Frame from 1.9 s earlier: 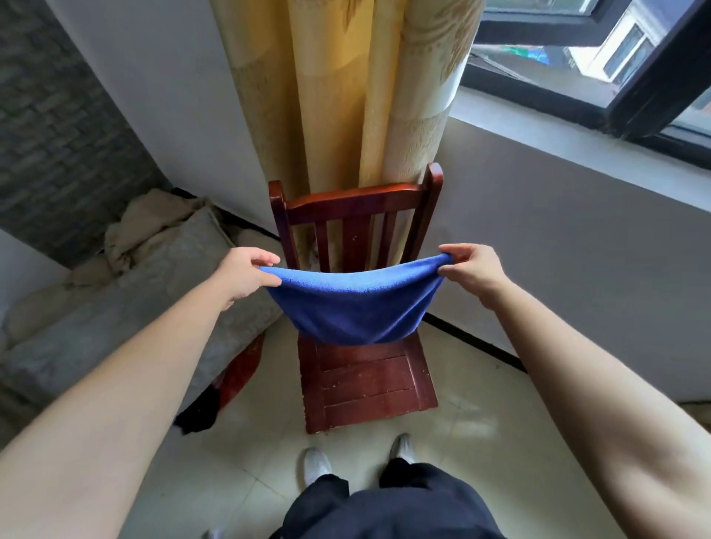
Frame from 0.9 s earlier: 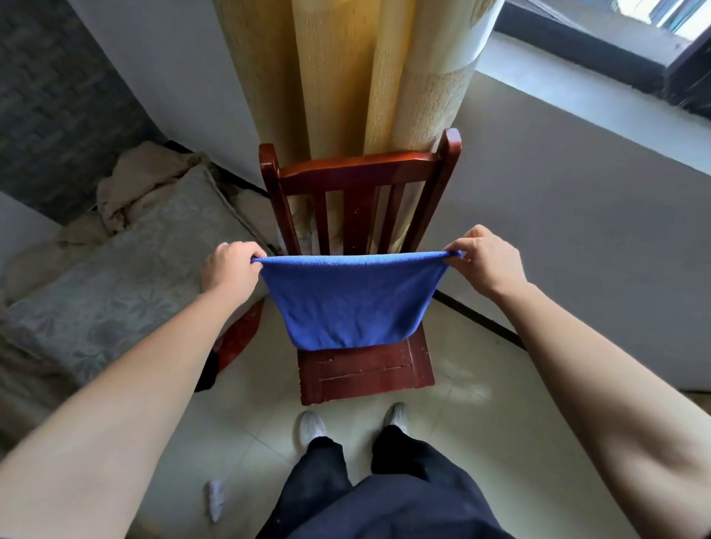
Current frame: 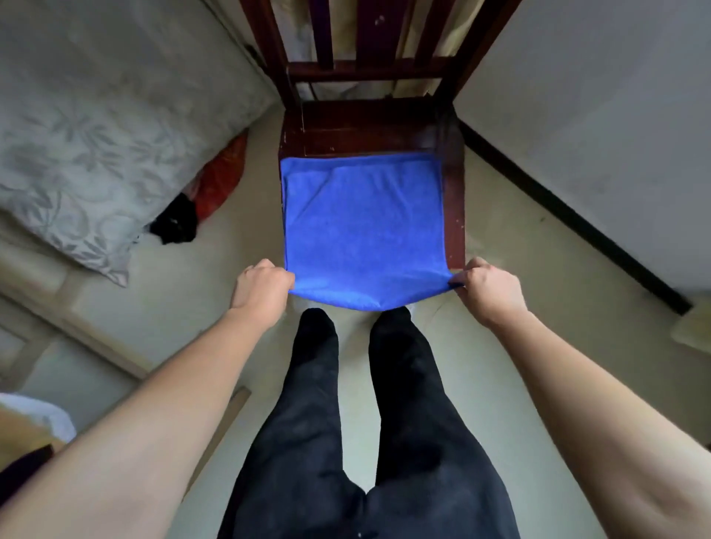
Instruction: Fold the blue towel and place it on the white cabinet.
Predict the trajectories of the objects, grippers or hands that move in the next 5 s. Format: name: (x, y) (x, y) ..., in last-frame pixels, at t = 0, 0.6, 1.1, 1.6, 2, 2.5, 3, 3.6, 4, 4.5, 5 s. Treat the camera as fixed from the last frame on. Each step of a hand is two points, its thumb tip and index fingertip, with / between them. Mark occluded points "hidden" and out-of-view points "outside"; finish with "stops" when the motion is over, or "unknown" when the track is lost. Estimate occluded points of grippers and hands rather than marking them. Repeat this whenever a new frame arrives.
blue towel: (364, 231) (363, 215) (360, 196) (360, 197) (375, 194) (376, 195) (368, 191) (331, 192) (331, 197) (333, 197) (359, 195)
left hand: (273, 290)/(286, 286) (273, 209)/(269, 198) (278, 153)/(260, 153) (338, 237)/(326, 174) (377, 240)/(368, 170) (379, 238)/(370, 167) (317, 177)/(292, 176) (260, 159)/(284, 184) (309, 221)/(304, 180) (310, 192)/(311, 197) (331, 187)/(333, 175)
right hand: (459, 285)/(449, 284) (446, 199)/(446, 201) (435, 156)/(449, 151) (378, 240)/(384, 176) (435, 206)/(467, 184) (424, 208)/(436, 214) (407, 183)/(414, 186) (307, 230)/(307, 209) (341, 228)/(359, 183) (367, 193)/(375, 189) (390, 194)/(386, 186)

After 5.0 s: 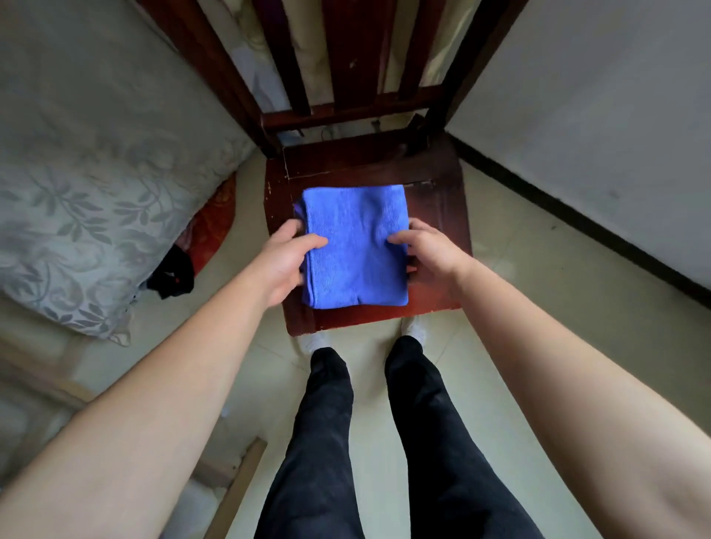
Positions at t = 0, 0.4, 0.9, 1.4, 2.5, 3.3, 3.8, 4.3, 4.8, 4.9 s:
blue towel: (355, 247) (565, 118) hidden hidden hidden hidden hidden outside outside outside
left hand: (323, 243)/(324, 228) (509, 46)/outside unknown
right hand: (390, 242)/(384, 232) outside unknown

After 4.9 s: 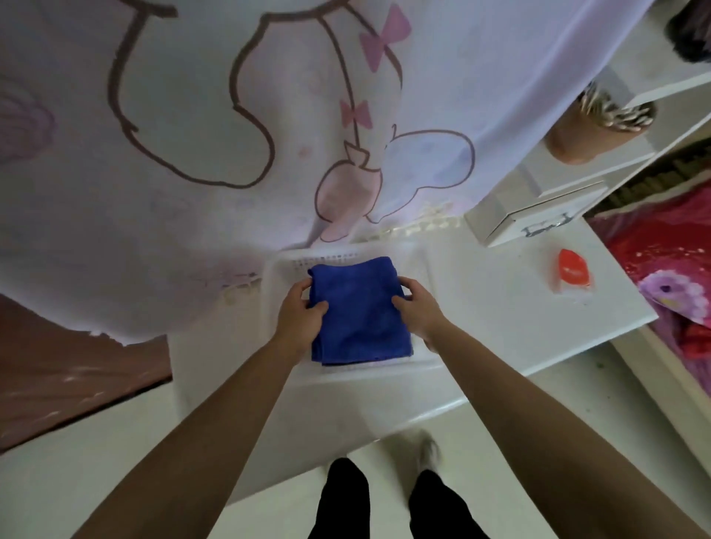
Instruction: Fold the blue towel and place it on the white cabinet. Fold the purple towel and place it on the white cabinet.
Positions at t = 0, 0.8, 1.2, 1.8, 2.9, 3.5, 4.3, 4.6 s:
blue towel: (359, 311) (358, 309) (362, 311) (373, 355) hidden hidden hidden hidden
left hand: (324, 303)/(315, 281) (329, 303)/(311, 271) (344, 335)/(337, 292) (474, 131)/(484, 64) unknown
right hand: (398, 300)/(394, 281) (386, 298)/(381, 263) (383, 347)/(377, 285) (576, 133)/(632, 41) unknown

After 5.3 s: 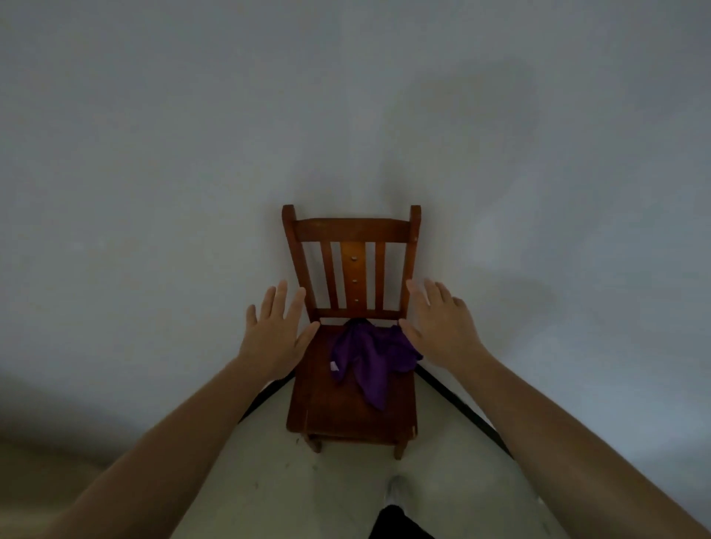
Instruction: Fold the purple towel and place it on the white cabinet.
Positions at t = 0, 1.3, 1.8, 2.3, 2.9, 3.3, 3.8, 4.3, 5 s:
purple towel: (372, 356) (372, 359) (366, 359) (364, 373) (357, 381) (344, 319) (315, 241) (316, 274) (329, 276)
left hand: (317, 317)/(299, 284) (309, 389)/(311, 386) (297, 389)/(296, 383) (300, 390)/(300, 384) (291, 386)/(293, 390) (280, 306)/(282, 306) (245, 184)/(251, 183) (218, 185)/(221, 178) (255, 170)/(263, 166)
right hand: (400, 317)/(413, 280) (373, 390)/(378, 392) (356, 375)/(348, 356) (356, 400)/(353, 402) (351, 365)/(352, 362) (373, 297)/(369, 288) (391, 195)/(384, 195) (420, 198)/(409, 188) (444, 190)/(428, 183)

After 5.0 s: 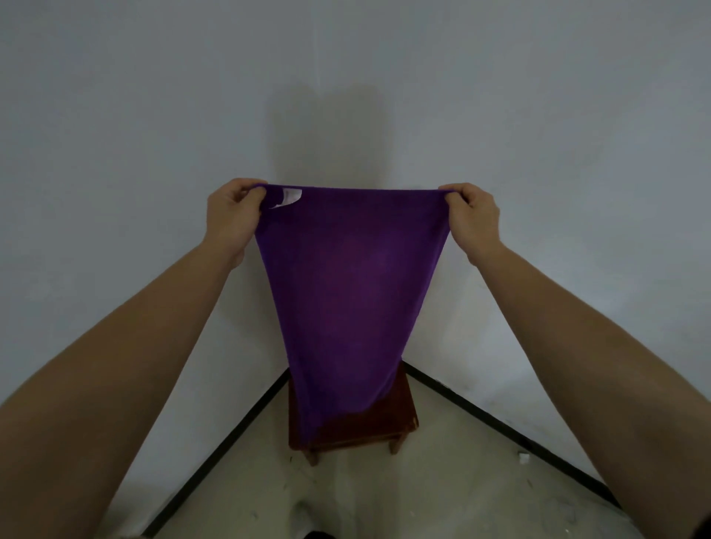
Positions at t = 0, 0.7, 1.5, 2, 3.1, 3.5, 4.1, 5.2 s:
purple towel: (349, 291) (352, 307) (365, 429) (348, 382) (344, 382) (346, 386) (350, 386) (346, 380)
left hand: (262, 190)/(270, 185) (254, 273)/(263, 287) (300, 492)/(305, 505) (296, 386)/(297, 387) (300, 352)/(290, 348) (329, 385)/(321, 367) (305, 442)/(306, 456) (293, 418)/(282, 411)
right hand: (453, 197)/(436, 191) (457, 260)/(442, 269) (454, 466)/(450, 481) (405, 365)/(400, 360) (370, 342)/(375, 330) (356, 377)/(364, 358) (396, 427)/(414, 418) (403, 388)/(403, 385)

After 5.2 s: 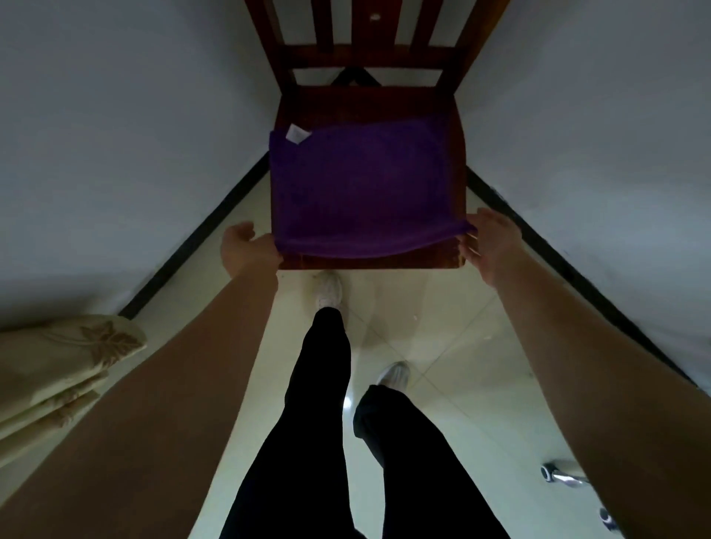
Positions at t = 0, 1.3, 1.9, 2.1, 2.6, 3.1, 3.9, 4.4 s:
purple towel: (367, 189) (353, 158) (364, 215) (366, 212) (369, 214) (371, 216) (325, 214) (326, 218)
left hand: (270, 239)/(254, 225) (340, 147)/(337, 120) (364, 232)/(353, 184) (368, 237)/(354, 179) (379, 254)/(374, 183) (379, 255)/(376, 184) (253, 191)/(271, 211) (288, 208)/(295, 211)
right hand: (467, 221)/(466, 212) (367, 156)/(381, 125) (377, 227)/(393, 191) (379, 222)/(396, 189) (436, 212)/(459, 217) (428, 214)/(437, 218) (287, 251)/(294, 224) (371, 209)/(373, 204)

